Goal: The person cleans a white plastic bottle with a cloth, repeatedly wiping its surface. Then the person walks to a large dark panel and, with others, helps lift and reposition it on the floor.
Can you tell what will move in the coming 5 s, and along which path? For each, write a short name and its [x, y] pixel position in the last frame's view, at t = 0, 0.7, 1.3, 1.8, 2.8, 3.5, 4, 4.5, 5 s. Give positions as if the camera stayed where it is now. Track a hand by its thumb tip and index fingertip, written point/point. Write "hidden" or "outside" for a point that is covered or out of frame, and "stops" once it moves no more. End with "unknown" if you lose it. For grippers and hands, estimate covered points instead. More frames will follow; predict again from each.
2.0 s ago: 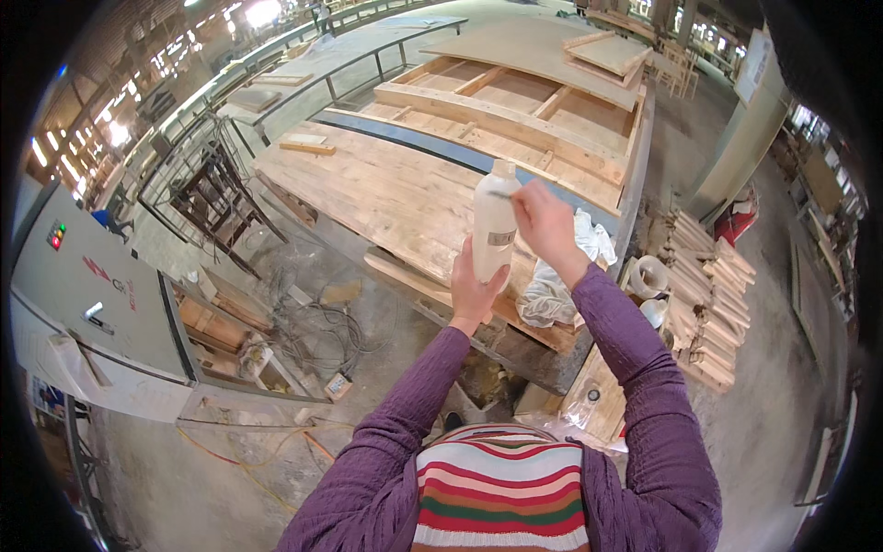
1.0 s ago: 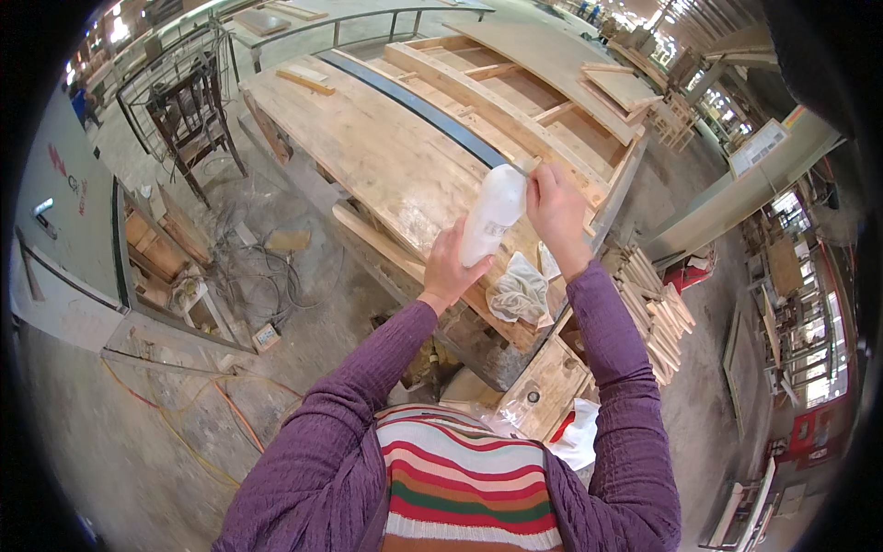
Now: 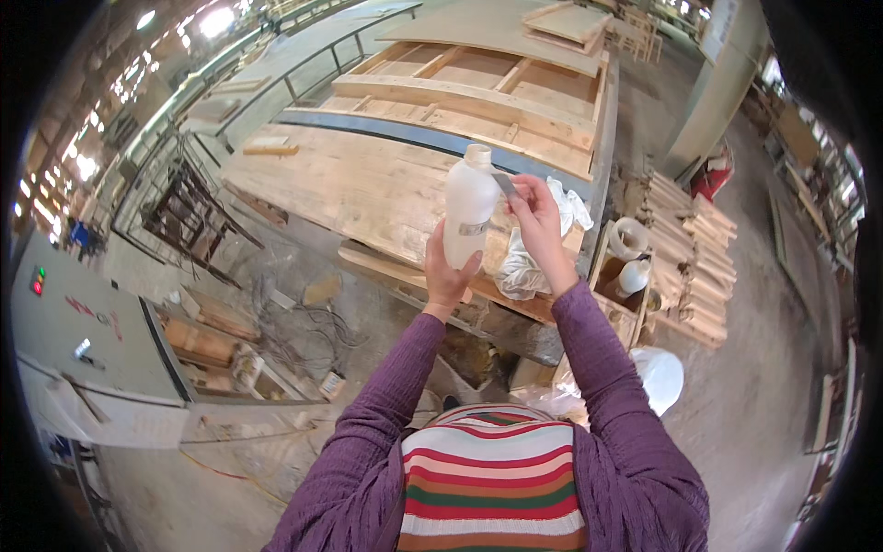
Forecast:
white plastic bottle: [470, 207] [457, 207] [454, 203] [452, 203] [487, 213] [481, 208] [488, 210] [473, 211] [478, 202]
small metal scraper blade: [505, 185] [482, 158] [467, 205] [466, 206] [507, 177] [500, 159] [495, 172] [489, 187] [467, 210]
left hand: [475, 252]/[442, 220] [475, 249]/[436, 219] [472, 248]/[436, 220] [472, 246]/[439, 219] [497, 262]/[459, 218] [495, 258]/[454, 218] [504, 254]/[466, 220] [487, 259]/[448, 219] [490, 255]/[450, 215]
right hand: [508, 195]/[507, 186] [485, 165]/[490, 158] [480, 200]/[488, 197] [475, 204]/[483, 199] [524, 194]/[519, 187] [519, 176]/[512, 165] [530, 176]/[522, 160] [499, 203]/[489, 190] [494, 211]/[485, 200]

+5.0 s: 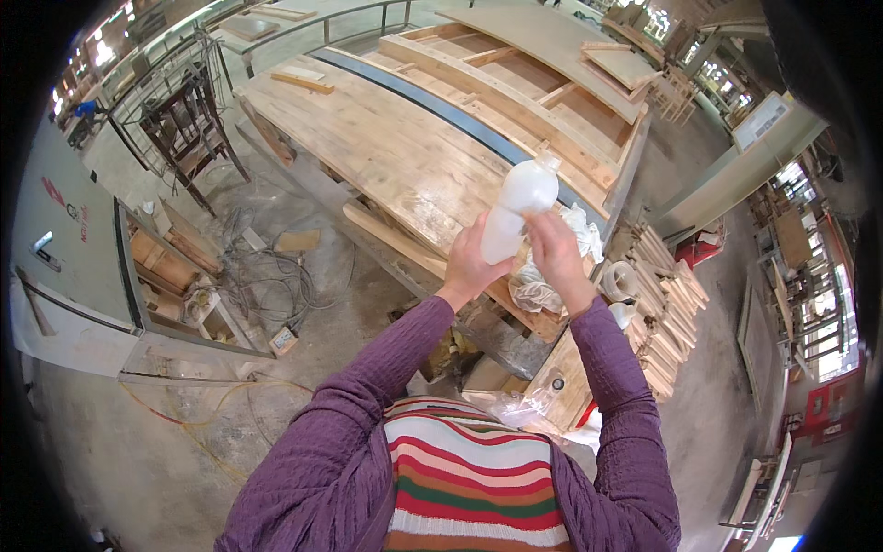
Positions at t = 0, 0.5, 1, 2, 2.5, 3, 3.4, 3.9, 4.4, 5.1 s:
small metal scraper blade: [513, 211] [533, 181] [532, 182] [536, 181] [524, 204] [539, 181] [540, 182] [526, 193] [526, 204] [506, 211]
right hand: [538, 221]/[535, 208] [546, 203]/[543, 192] [547, 201]/[546, 192] [548, 197]/[554, 194] [535, 214]/[542, 213] [549, 199]/[551, 187] [553, 203]/[555, 189] [541, 218]/[540, 206] [534, 218]/[528, 206] [531, 220]/[527, 208]

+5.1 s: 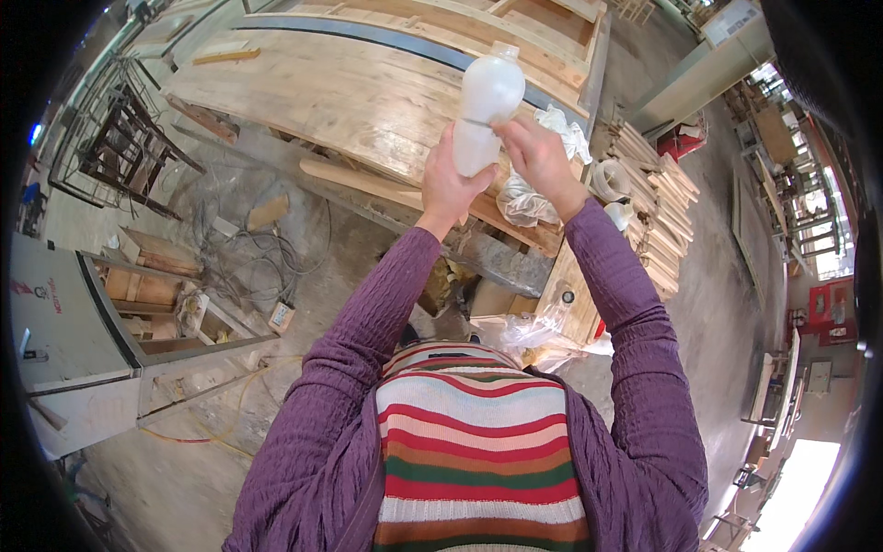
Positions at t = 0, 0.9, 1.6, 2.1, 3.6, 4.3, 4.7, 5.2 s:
white plastic bottle: [487, 112] [483, 113] [483, 127] [469, 110] hidden hidden hidden hidden
small metal scraper blade: [479, 123] [477, 126] [558, 196] hidden hidden hidden hidden hidden
left hand: [493, 170]/[461, 124] [495, 172]/[456, 125] [484, 185]/[443, 139] [376, 364]/[369, 362] outside outside outside [113, 513]/[112, 513]
right hand: [508, 128]/[502, 115] [508, 139]/[503, 128] [562, 208]/[563, 199] [541, 141]/[553, 132] outside outside [149, 499]/[148, 494] [116, 460]/[117, 454]

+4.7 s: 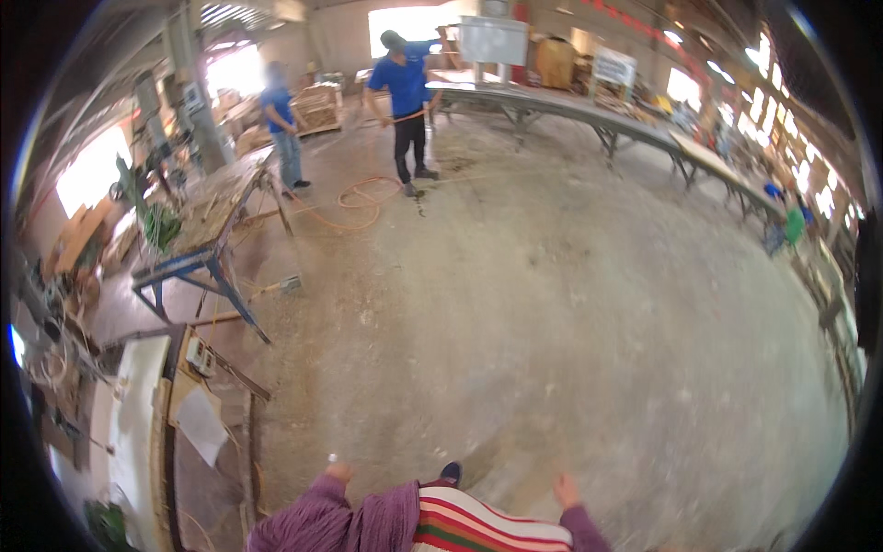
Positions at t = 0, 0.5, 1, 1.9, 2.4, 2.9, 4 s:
long dark belt conveyor: [593, 113] [593, 113] [593, 113] [593, 113] [593, 113] [630, 131] [520, 135]
left hand: [367, 472]/[361, 471] [574, 281]/[573, 271] [547, 224]/[539, 228] [572, 128]/[574, 132] [588, 119]/[588, 123] [587, 118]/[587, 124] [562, 104]/[564, 108]
right hand: [545, 488]/[550, 482] [620, 409]/[622, 412] [640, 241]/[640, 246] [639, 153]/[637, 155] [626, 141]/[622, 143] stops

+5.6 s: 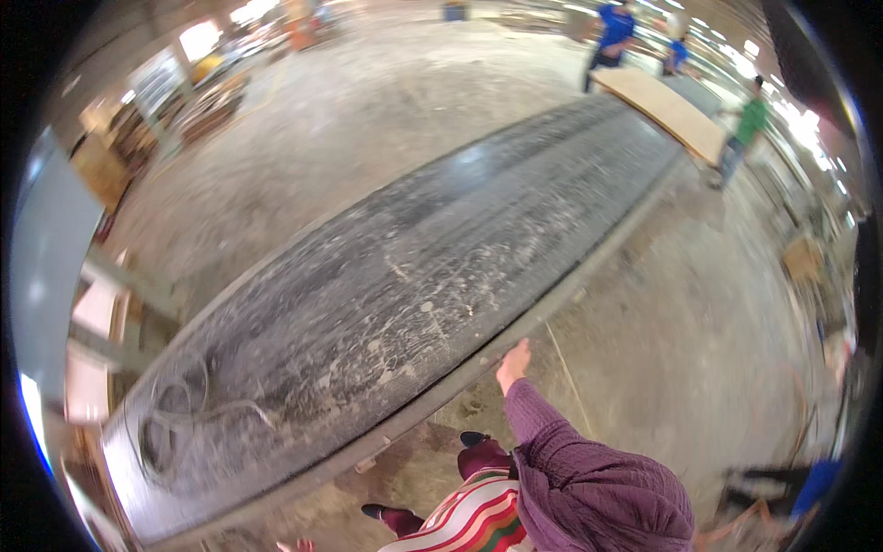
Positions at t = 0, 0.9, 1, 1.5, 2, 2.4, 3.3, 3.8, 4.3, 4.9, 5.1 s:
long dark belt conveyor: [428, 255] [428, 255] [428, 255] [428, 255] [184, 471] [208, 463] [212, 456] [209, 464] [208, 466] [231, 445] [227, 441]
left hand: [277, 536]/[293, 538] outside outside outside [160, 536]/[166, 537] [168, 536]/[163, 530] [176, 532]/[172, 526] [173, 529]/[169, 524] [171, 534]/[167, 529] [182, 520]/[177, 516] [183, 519]/[179, 516]
right hand: [531, 337]/[519, 339] [363, 539]/[361, 535] [356, 545]/[353, 542] [263, 507]/[278, 501] [297, 516]/[302, 516] [260, 518]/[274, 519] stops

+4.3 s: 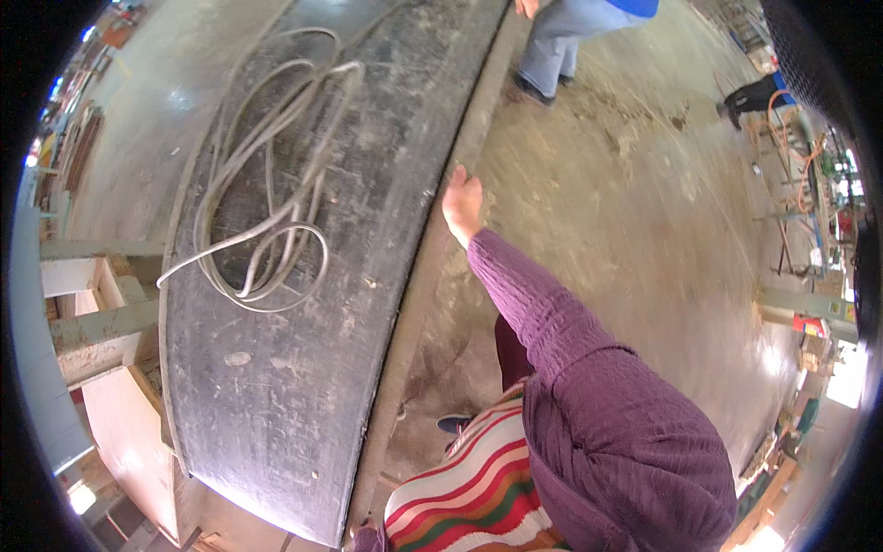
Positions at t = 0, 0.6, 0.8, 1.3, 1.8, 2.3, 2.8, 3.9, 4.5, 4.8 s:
long dark belt conveyor: [324, 200] [352, 104] [341, 109] [297, 258] [291, 368] [263, 427] [261, 434] [269, 466] [278, 477] [283, 483]
left hand: [354, 490]/[343, 493] [342, 443]/[332, 448] [342, 443]/[333, 448] [360, 499]/[355, 503] [361, 509]/[373, 501] [265, 493]/[255, 495] [260, 475]/[251, 476] [269, 480]/[260, 479] stops
right hand: [461, 162]/[462, 178] [463, 167]/[462, 186] [463, 163]/[464, 182] [473, 152]/[469, 170] [472, 134]/[476, 143] [374, 459]/[390, 441] [379, 461]/[397, 444] [380, 493]/[393, 484] [373, 494]/[385, 489] [375, 494]/[392, 488]

